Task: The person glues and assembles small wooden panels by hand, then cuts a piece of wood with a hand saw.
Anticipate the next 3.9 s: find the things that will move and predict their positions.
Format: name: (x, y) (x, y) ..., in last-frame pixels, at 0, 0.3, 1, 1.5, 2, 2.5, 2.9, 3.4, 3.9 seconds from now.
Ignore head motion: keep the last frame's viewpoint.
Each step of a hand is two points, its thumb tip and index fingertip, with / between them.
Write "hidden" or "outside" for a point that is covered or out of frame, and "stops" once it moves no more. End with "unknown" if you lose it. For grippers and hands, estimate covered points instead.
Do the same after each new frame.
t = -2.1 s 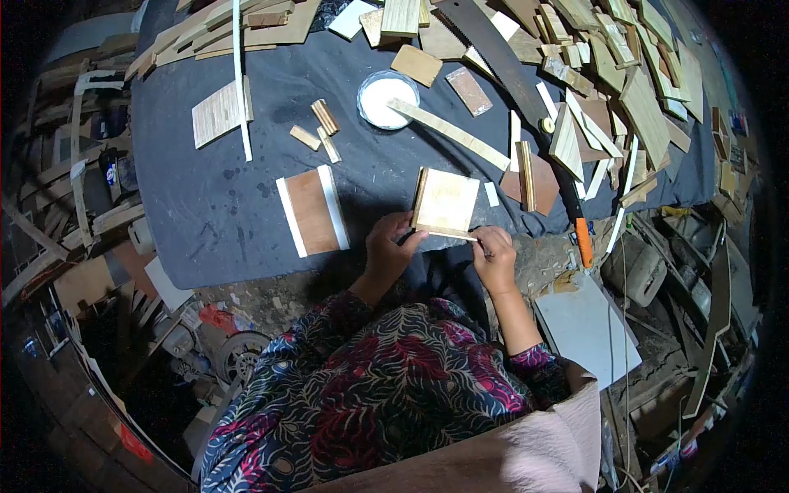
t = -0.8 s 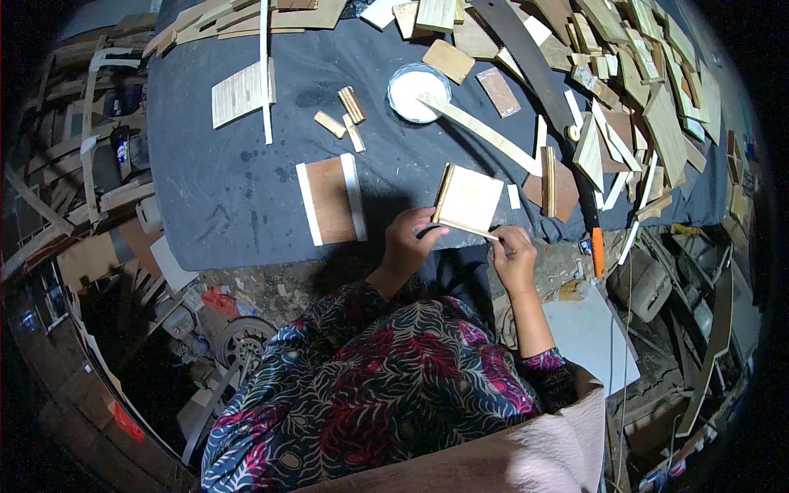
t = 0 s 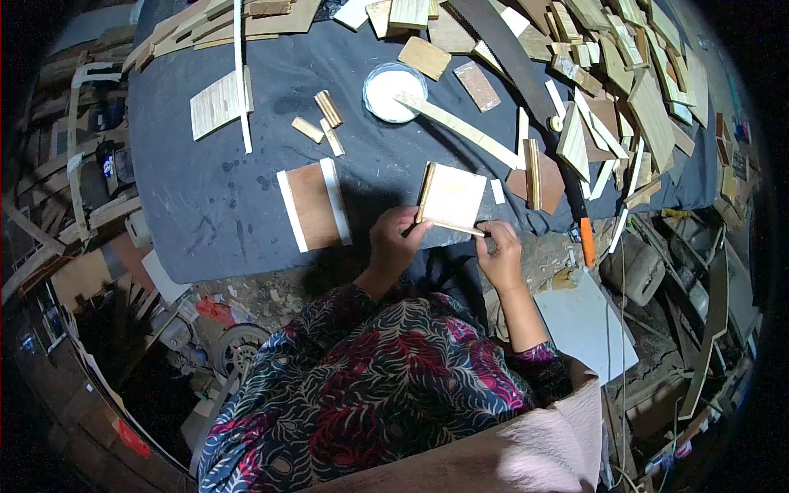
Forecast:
short flat wooden strip: (455, 227) (452, 227) (487, 254) (590, 259) (649, 228) (654, 219) stops
hand saw with orange handle: (540, 102) (540, 102) (540, 102) (540, 102) (540, 102) (540, 102) (540, 102) (539, 83) (575, 272)
left hand: (428, 224)/(419, 212) (427, 225)/(417, 213) (467, 273)/(480, 255) (526, 276)/(544, 260) (634, 254)/(646, 243) (657, 219)/(660, 209) (651, 214)/(655, 201) stops
right hand: (482, 236)/(483, 228) (478, 239)/(480, 230) (496, 263)/(499, 261) (577, 285)/(579, 282) (640, 245)/(640, 243) (645, 221)/(646, 218) (648, 221)/(648, 218) (583, 223)/(589, 213) (580, 313)/(594, 299)

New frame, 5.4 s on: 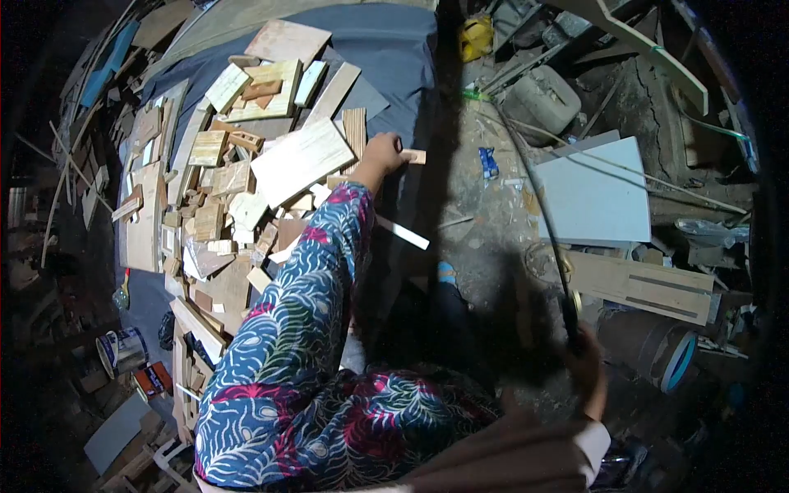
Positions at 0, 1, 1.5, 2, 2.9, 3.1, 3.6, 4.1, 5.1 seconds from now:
hand saw with orange handle: (555, 253) (430, 166) (434, 154) (409, 169) (399, 181) (398, 181) (397, 180) (392, 167) (385, 187)
right hand: (565, 347)/(567, 331) (425, 218)/(435, 219) (428, 207)/(438, 206) (414, 218)/(424, 218) (413, 228)/(423, 226) (412, 229)/(422, 226) (414, 230)/(421, 230) (411, 219)/(420, 218) (401, 228)/(410, 225)

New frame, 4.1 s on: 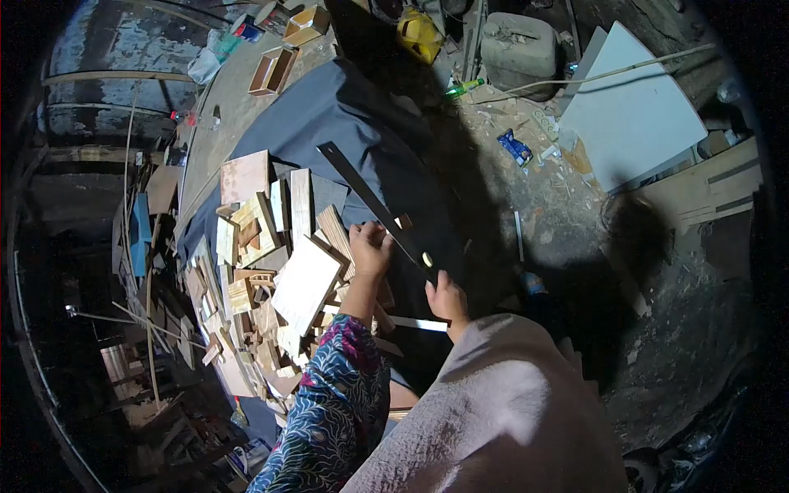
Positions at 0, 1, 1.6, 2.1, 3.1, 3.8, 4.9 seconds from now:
hand saw with orange handle: (399, 234) (410, 252) (409, 253) (409, 248) (398, 237) (406, 248) (397, 239)
left hand: (390, 236)/(380, 230) (389, 234)/(379, 228) (388, 235)/(380, 229) (377, 215)/(370, 215) (378, 211)/(377, 211) (376, 209)/(374, 208) (374, 208)/(371, 207)
right hand: (430, 287)/(441, 280) (431, 294)/(441, 286) (427, 280)/(438, 272) (439, 301)/(449, 295) (429, 282)/(436, 273) (426, 269)/(433, 259) (435, 275)/(436, 270)

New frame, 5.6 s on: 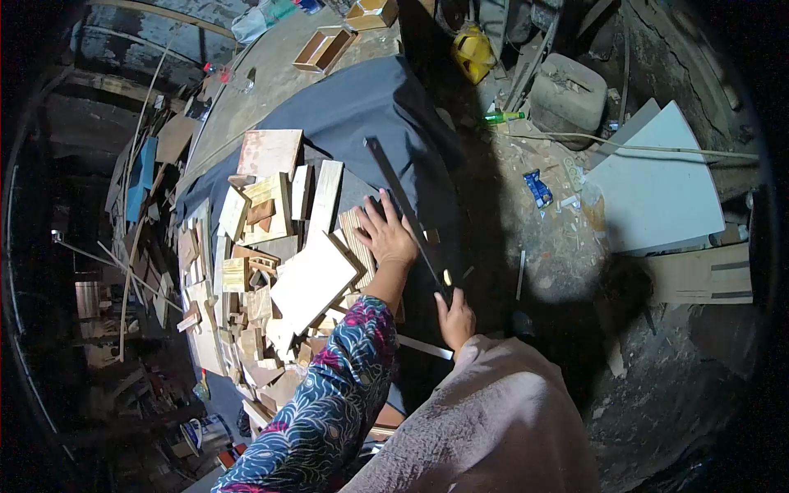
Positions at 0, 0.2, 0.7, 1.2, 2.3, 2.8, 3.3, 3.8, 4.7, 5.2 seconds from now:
hand saw with orange handle: (424, 246) (414, 235) (426, 263) (418, 256) (424, 270) (422, 272) (410, 254) (409, 252) (399, 249) (411, 263)

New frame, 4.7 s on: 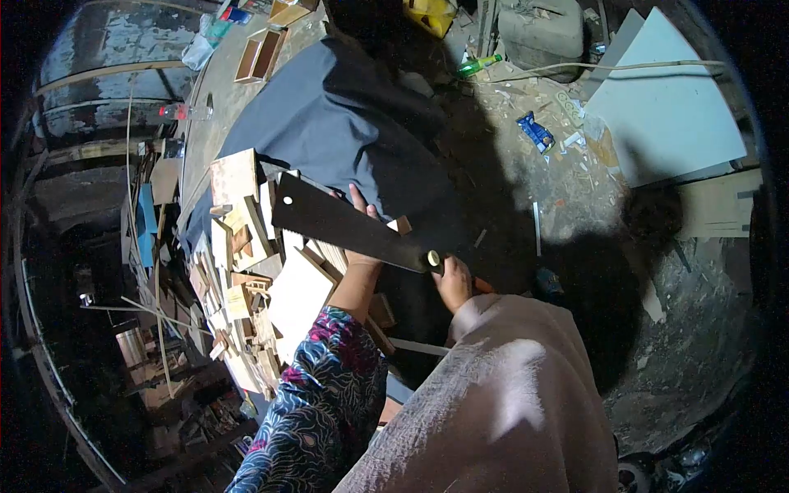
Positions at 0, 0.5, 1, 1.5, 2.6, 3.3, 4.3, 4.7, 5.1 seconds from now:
short flat wooden strip: (398, 226) (397, 227) (399, 226) (398, 227) (398, 224) (398, 225) (409, 228) (409, 225) (414, 222)
hand saw with orange handle: (382, 242) (398, 253) (399, 253) (400, 253) (377, 241) (374, 240) (389, 233) (397, 225) (405, 234)
left hand: (372, 206)/(352, 185) (364, 209)/(353, 187) (369, 205)/(354, 183) (368, 206)/(352, 186) (368, 206)/(353, 184) (370, 208)/(353, 186) (384, 211)/(359, 187) (380, 217)/(356, 195) (387, 217)/(360, 194)

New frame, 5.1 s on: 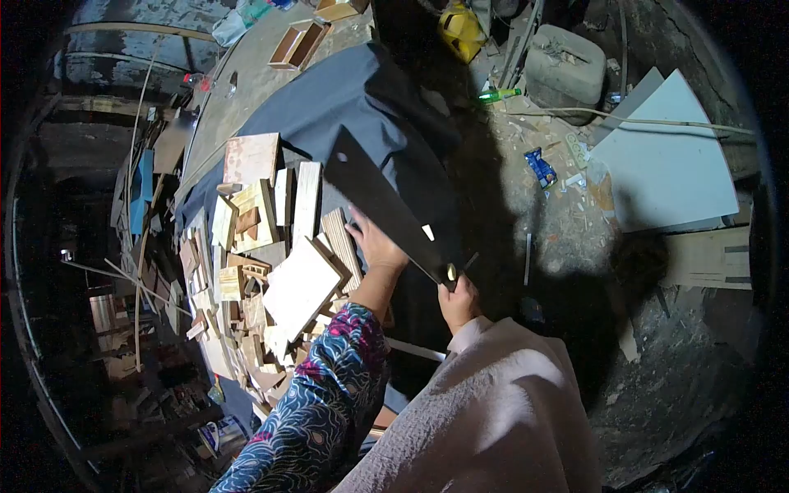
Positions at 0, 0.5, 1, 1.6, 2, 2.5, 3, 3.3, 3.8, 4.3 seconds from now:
hand saw with orange handle: (415, 242) (412, 247) (412, 254) (422, 264) (400, 258) (407, 256) (412, 253) (416, 258) (410, 261) (418, 260)
left hand: (403, 222)/(381, 197) (401, 217)/(380, 191) (402, 212)/(379, 188) (399, 217)/(381, 190) (392, 213)/(384, 188) (395, 210)/(382, 185) (398, 211)/(381, 186) (397, 212)/(378, 186) (392, 212)/(374, 191) (402, 217)/(377, 188)
right hand: (437, 283)/(451, 282) (434, 287)/(450, 280) (441, 292)/(451, 281) (452, 294)/(460, 286) (442, 269)/(445, 266) (440, 287)/(452, 276) stops

